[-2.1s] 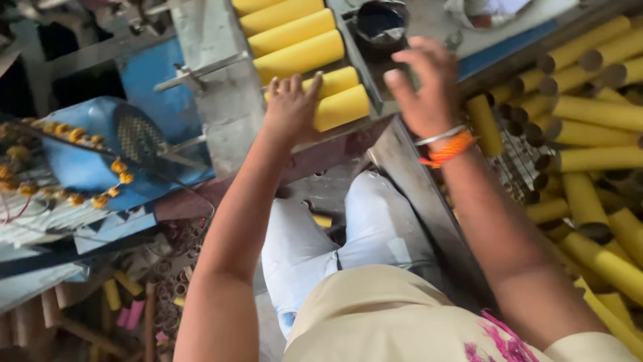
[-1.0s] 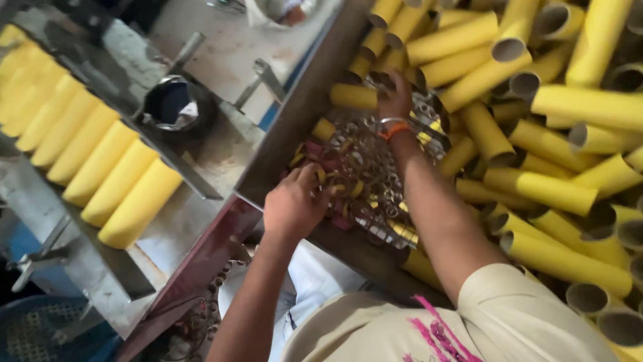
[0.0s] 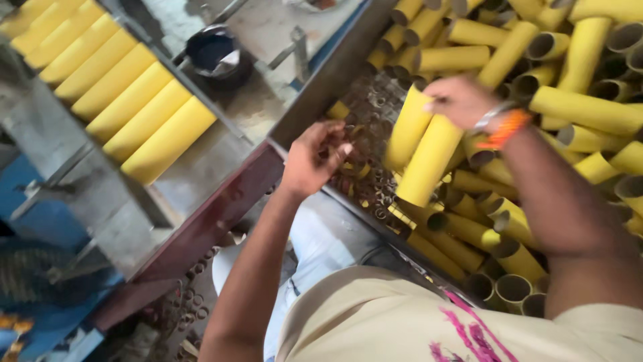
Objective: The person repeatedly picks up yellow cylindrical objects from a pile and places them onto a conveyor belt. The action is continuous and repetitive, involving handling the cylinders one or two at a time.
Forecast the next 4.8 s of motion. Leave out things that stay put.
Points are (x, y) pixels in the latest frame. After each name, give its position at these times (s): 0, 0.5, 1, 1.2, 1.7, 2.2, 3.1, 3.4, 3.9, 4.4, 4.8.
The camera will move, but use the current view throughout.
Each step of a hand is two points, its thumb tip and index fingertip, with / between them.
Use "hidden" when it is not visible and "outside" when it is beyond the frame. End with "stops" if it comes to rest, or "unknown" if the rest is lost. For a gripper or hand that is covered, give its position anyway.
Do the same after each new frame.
yellow cardboard tube: (408, 129) (204, 93) (172, 128) (126, 113) stops
yellow cardboard tube: (430, 159) (228, 132) (196, 148) (156, 140) stops
yellow cardboard tube: hidden hidden hidden hidden hidden hidden (145, 148) (152, 149) (135, 122) stops
yellow cardboard tube: hidden hidden hidden hidden hidden hidden (170, 181) (173, 169) (157, 144) stops
left hand: (348, 150)/(340, 128) (215, 168)/(136, 111) (205, 175)/(152, 126) (277, 158)/(251, 119) (346, 167)/(337, 146) (347, 167)/(337, 146) (175, 180)/(86, 140) (201, 181)/(144, 135) (320, 167)/(306, 125) (340, 168)/(330, 143) (340, 168)/(330, 145)
right hand: (426, 108)/(423, 101) (234, 72)/(223, 46) (360, 87)/(359, 79) (408, 139)/(408, 127) (385, 143)/(374, 121) (403, 125)/(405, 121) (210, 96)/(196, 77) (190, 111)/(186, 108) (404, 132)/(403, 121) (403, 140)/(415, 113) (411, 181)/(407, 155)

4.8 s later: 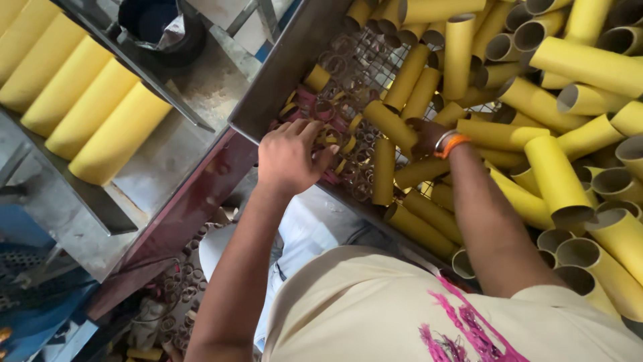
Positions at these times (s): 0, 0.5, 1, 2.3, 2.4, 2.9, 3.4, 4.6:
yellow cardboard tube: hidden hidden (395, 102) (63, 87) stops
yellow cardboard tube: (392, 126) (393, 120) (390, 133) (82, 112) stops
yellow cardboard tube: (407, 77) (407, 77) (407, 77) (407, 77) (407, 77) (388, 66) (308, 52) (149, 138)
yellow cardboard tube: (421, 95) (421, 95) (421, 95) (421, 95) (416, 86) (411, 57) (364, 86) (178, 157)
left hand: (333, 149)/(321, 124) (333, 148)/(321, 125) (337, 144)/(327, 113) (321, 149)/(306, 102) (334, 147)/(324, 105) (336, 143)/(327, 118) (258, 152)/(212, 109) (194, 178)/(132, 131)
right hand: (411, 152)/(406, 123) (420, 131)/(414, 110) (422, 101)/(404, 98) (406, 117)/(417, 86) (396, 127)/(389, 105) (394, 93)/(392, 81) (420, 26)/(409, 13) (291, 85)/(275, 76)

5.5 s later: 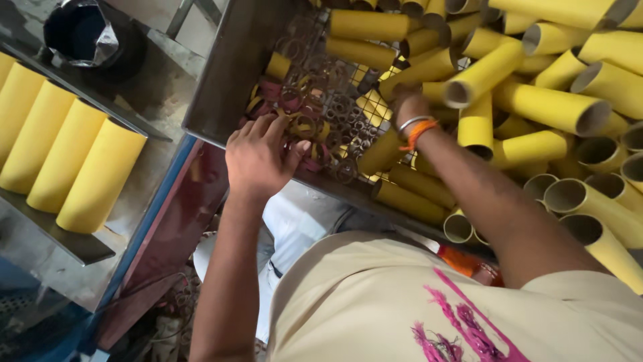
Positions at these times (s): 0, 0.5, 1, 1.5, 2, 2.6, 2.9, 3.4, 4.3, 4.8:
yellow cardboard tube: (382, 151) (363, 113) (154, 71) (115, 132) (113, 141) (23, 142) stops
yellow cardboard tube: hidden (378, 135) (213, 108) (168, 147) (154, 152) outside stops
yellow cardboard tube: hidden hidden hidden hidden hidden hidden hidden (324, 116) (69, 156) (82, 159)
yellow cardboard tube: hidden hidden hidden hidden hidden hidden (367, 111) (343, 118) (87, 197) (111, 182)
left hand: (308, 145)/(287, 120) (291, 152)/(281, 131) (114, 221)/(105, 221) (64, 221)/(54, 220) (161, 185)/(85, 148) (294, 139)/(280, 109) (293, 143)/(278, 119) (289, 142)/(277, 120) (54, 236)/outside (138, 197)/(45, 160)
right hand: (402, 113)/(399, 99) (381, 92)/(380, 75) (196, 29)/outside (122, 94)/(104, 79) (218, 57)/(212, 47) (333, 140)/(343, 97) (364, 83)/(388, 54) (356, 73)/(380, 43) (92, 124)/(73, 90) (124, 101)/(106, 75)

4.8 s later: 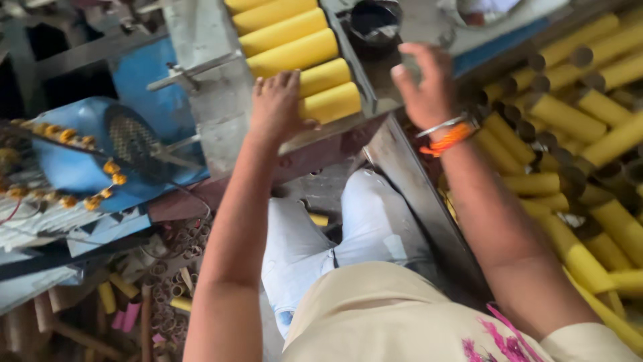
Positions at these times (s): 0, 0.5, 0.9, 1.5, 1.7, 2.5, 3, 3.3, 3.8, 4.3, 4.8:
yellow cardboard tube: (311, 81) (292, 48) stops
yellow cardboard tube: (321, 108) (304, 72) stops
yellow cardboard tube: hidden hidden (505, 181) (494, 181) (494, 179) (528, 123) (307, 88) (310, 50) stops
yellow cardboard tube: hidden (535, 184) (535, 184) (535, 184) (535, 184) (561, 182) (439, 122) (389, 110) (327, 100) (285, 47) (285, 47)
left hand: (317, 130)/(294, 67) (439, 161)/(448, 111) (451, 170)/(451, 147) (450, 167)/(447, 149) (449, 166)/(446, 150) (488, 164)/(505, 88) (307, 110)/(308, 63) (372, 137)/(360, 77) (339, 116)/(339, 73) (444, 170)/(447, 138) (442, 171)/(440, 152)
right hand: (398, 69)/(405, 49) (511, 175)/(534, 164) (520, 194)/(551, 172) (503, 195)/(526, 179) (502, 207)/(527, 172) (556, 212)/(567, 119) (490, 109)/(504, 59) (411, 115)/(426, 74) (486, 126)/(491, 113) (437, 204)/(439, 179) (436, 202)/(431, 197)

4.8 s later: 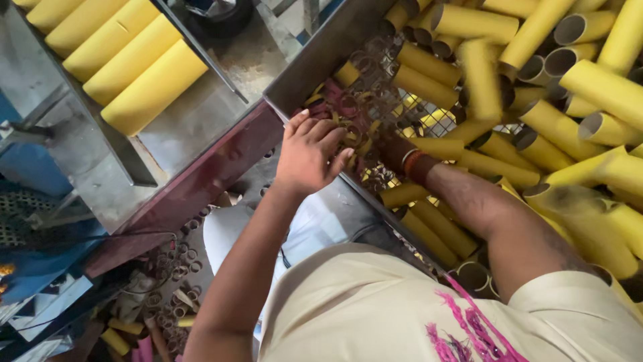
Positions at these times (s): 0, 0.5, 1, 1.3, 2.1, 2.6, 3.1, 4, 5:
yellow cardboard tube: hidden hidden (358, 48) (191, 40) (116, 60) stops
yellow cardboard tube: hidden hidden (412, 92) (241, 93) (145, 96) stops
yellow cardboard tube: hidden hidden hidden hidden hidden hidden hidden (238, 16) (122, 55)
yellow cardboard tube: hidden hidden hidden hidden hidden hidden hidden (254, 84) (144, 80)
left hand: (350, 152)/(344, 132) (352, 154)/(346, 141) (247, 157)/(230, 134) (143, 164)/(69, 94) (257, 115)/(219, 62) (349, 139)/(341, 116) (345, 135)/(341, 120) (202, 140)/(124, 88) (350, 136)/(340, 86)
right hand: (389, 160)/(384, 155) (385, 151)/(384, 151) (428, 31)/(427, 18) (262, 1)/outside (442, 60)/(444, 57) (401, 120)/(410, 97) (380, 127)/(379, 108) outside (428, 119)/(442, 100)

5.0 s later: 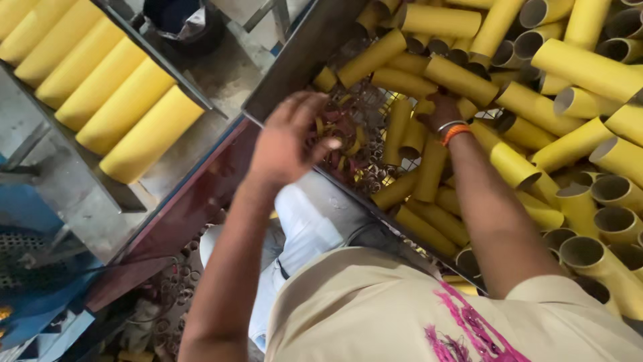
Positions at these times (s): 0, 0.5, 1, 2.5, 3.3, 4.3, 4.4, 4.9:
yellow cardboard tube: (397, 131) (397, 131) (376, 145) (113, 96) stops
yellow cardboard tube: (416, 131) (416, 131) (391, 162) (137, 119) stops
yellow cardboard tube: (372, 58) (372, 58) (372, 58) (372, 58) (372, 58) (337, 90) (328, 81) outside
yellow cardboard tube: hidden hidden hidden hidden (388, 92) (363, 105) (355, 101) outside
left hand: (339, 145)/(324, 98) (353, 157)/(343, 124) (351, 150)/(346, 129) (313, 144)/(289, 90) (346, 142)/(334, 115) (340, 141)/(328, 119) (340, 137)/(325, 114) (268, 162)/(166, 86)
right hand: (416, 116)/(428, 96) (409, 133)/(417, 111) (398, 123)/(389, 111) (415, 100)/(428, 89) (402, 77)/(410, 44) (370, 83)/(373, 72) (368, 78)/(369, 69) (268, 32)/outside

